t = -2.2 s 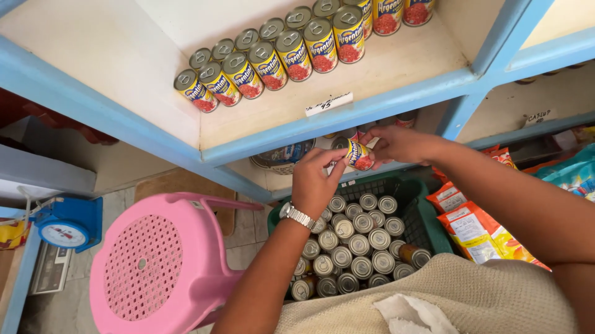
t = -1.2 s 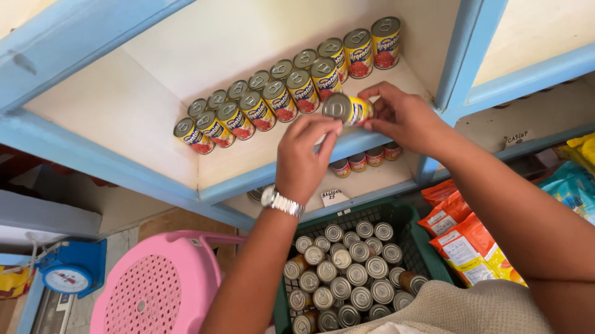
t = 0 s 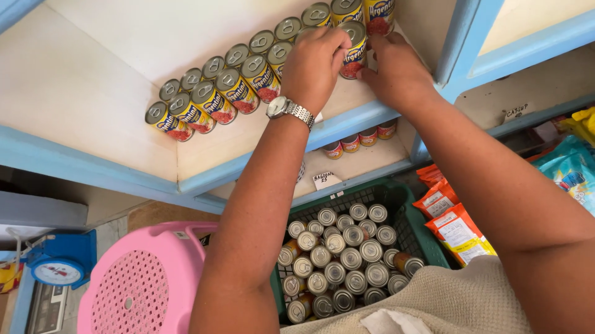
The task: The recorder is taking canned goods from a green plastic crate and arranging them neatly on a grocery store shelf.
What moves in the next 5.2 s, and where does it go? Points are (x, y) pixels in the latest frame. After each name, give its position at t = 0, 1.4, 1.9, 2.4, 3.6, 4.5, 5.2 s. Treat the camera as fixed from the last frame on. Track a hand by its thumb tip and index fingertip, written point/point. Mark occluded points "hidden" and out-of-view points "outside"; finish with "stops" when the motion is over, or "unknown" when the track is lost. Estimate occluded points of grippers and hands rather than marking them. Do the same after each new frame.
yellow Argentina can: (307, 240) (307, 240) (307, 240) (307, 240) (298, 228) (305, 222) (305, 202)
left hand: (343, 50)/(342, 45) (337, 34)/(340, 31) (340, 167)/(356, 153) (293, 222)/(296, 213) (308, 236)/(300, 221) (293, 222)/(291, 215) (295, 207)/(294, 201)
right hand: (361, 77)/(369, 46) (364, 75)/(359, 58) unknown

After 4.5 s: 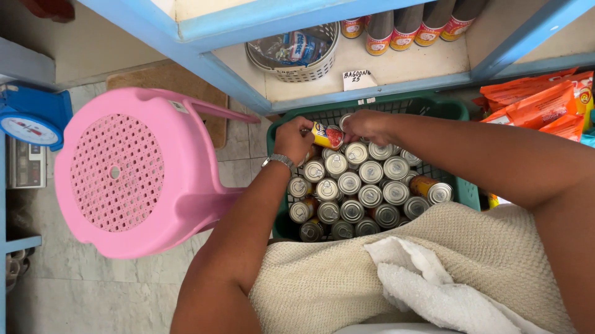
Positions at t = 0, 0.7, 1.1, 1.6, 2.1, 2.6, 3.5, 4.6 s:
yellow Argentina can: (326, 135) (336, 110) (338, 92) (340, 79) outside outside outside outside
left hand: (311, 134)/(310, 125) (323, 114)/(324, 106) (324, 100)/(323, 93) (332, 91)/(325, 73) (399, 32)/(391, 7) outside outside outside
right hand: (346, 131)/(344, 137) (352, 117)/(347, 118) (356, 100)/(352, 96) (364, 92)/(354, 80) (405, 59)/(409, 9) outside outside outside

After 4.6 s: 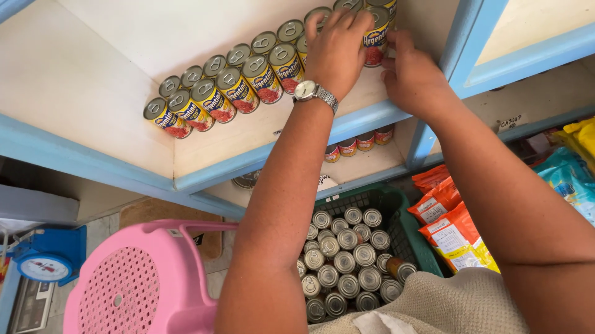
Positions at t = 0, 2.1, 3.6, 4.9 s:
yellow Argentina can: (288, 257) (288, 257) (288, 241) (297, 220)
left hand: (362, 45)/(368, 25) (285, 214)/(287, 204) (287, 252)/(288, 229) (286, 214)/(282, 211)
right hand: (389, 72)/(391, 34) (405, 106)/(413, 100) (312, 240)/(304, 237) (311, 215)/(306, 210)

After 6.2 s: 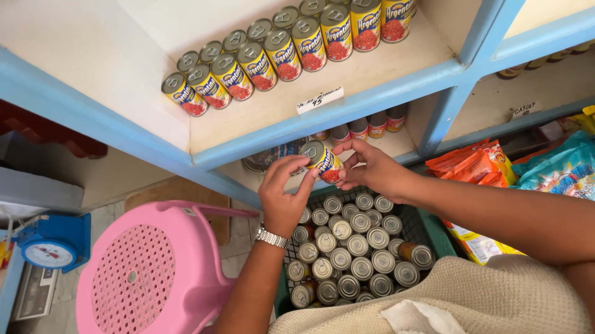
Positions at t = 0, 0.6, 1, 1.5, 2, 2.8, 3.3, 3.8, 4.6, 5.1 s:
yellow Argentina can: (324, 161) (355, 103) (384, 43) (407, 41) (433, 26) (437, 16) (442, 15) hidden hidden hidden
left hand: (314, 171)/(306, 162) (345, 128)/(337, 119) (374, 57)/(367, 51) (397, 46)/(394, 38) (419, 31)/(420, 20) (418, 25)/(428, 7) (433, 21)/(429, 11) (410, 71)/(414, 50) (303, 257)/(307, 249) (310, 260)/(312, 229)
right hand: (339, 174)/(334, 153) (374, 122)/(373, 93) (394, 83)/(406, 36) (392, 102)/(428, 43) (388, 109)/(417, 55) (389, 97)/(418, 49) (392, 101)/(420, 55) (399, 105)/(416, 71) (348, 211)/(332, 211) (346, 210)/(332, 209)

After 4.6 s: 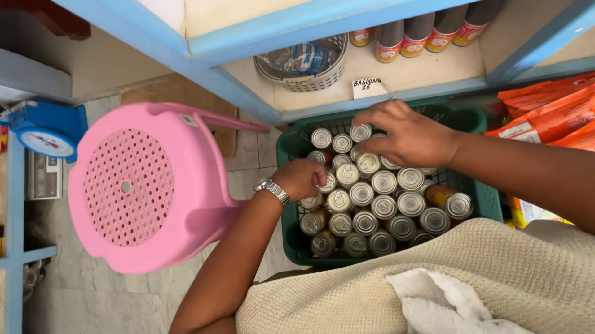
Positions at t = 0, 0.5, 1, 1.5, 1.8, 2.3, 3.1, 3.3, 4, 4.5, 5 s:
yellow Argentina can: (326, 181) (326, 180) (327, 171) (331, 149) (348, 139) (351, 132) (365, 83) (387, 58) outside outside outside
left hand: (314, 194)/(320, 187) (321, 198)/(328, 165) (328, 186)/(330, 160) (329, 156)/(325, 136) (335, 156)/(338, 137) (351, 149)/(340, 140) (353, 120)/(350, 116) (372, 99)/(371, 94) outside outside outside
right hand: (380, 152)/(360, 150) (376, 150)/(361, 147) (371, 156)/(357, 149) (366, 154)/(355, 147) (371, 130)/(359, 143) (372, 133)/(362, 130) (401, 93)/(401, 61) (417, 81)/(418, 46) outside outside outside

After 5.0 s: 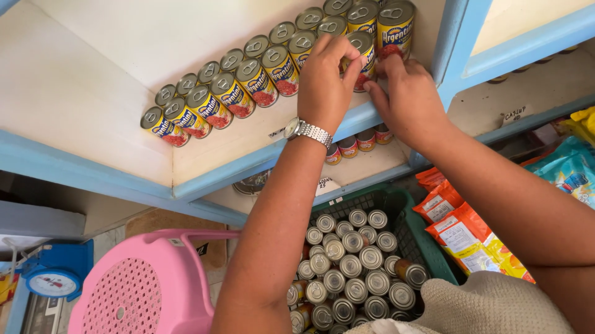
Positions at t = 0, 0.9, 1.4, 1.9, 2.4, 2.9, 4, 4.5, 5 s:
yellow Argentina can: (361, 59) (371, 46) (353, 66) hidden hidden hidden hidden hidden hidden
yellow Argentina can: (334, 250) (334, 250) (334, 250) (334, 250) (334, 250) (334, 250) (334, 250) (326, 247) (313, 224)
left hand: (363, 57)/(352, 58) (372, 50)/(362, 42) (342, 111)/(341, 95) (305, 221)/(309, 213) (331, 238)/(337, 229) (348, 237)/(352, 224) (313, 247)/(324, 240) (319, 263)/(321, 246) (298, 222)/(296, 215)
right hand: (369, 86)/(382, 68) (373, 86)/(376, 78) (377, 85)/(384, 82) unknown

